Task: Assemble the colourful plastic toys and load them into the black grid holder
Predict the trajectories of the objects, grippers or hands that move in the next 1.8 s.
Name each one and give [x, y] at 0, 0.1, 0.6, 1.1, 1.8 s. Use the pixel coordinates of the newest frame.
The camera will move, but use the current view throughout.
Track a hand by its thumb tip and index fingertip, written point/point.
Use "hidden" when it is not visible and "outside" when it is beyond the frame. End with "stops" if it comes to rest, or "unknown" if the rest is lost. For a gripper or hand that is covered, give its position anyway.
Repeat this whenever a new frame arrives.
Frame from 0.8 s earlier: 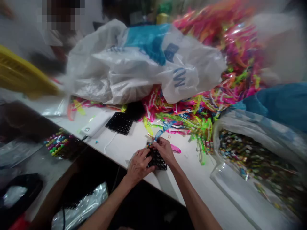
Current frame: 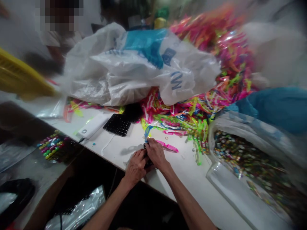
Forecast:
black grid holder: [149, 160] [148, 159] [154, 158] [153, 156] hidden
blue plastic toy: [147, 133] [142, 135] [144, 135] [141, 134] hidden
pink plastic toy: [168, 147] [168, 147] [180, 154] [176, 152] [175, 141]
left hand: [152, 164]/[152, 157] [152, 164]/[152, 156] [146, 154]/[145, 147] [147, 146]/[148, 142] unknown
right hand: [148, 144]/[146, 142] [149, 144]/[146, 140] [169, 158]/[163, 156] [169, 158]/[169, 162] [166, 152]/[168, 151]

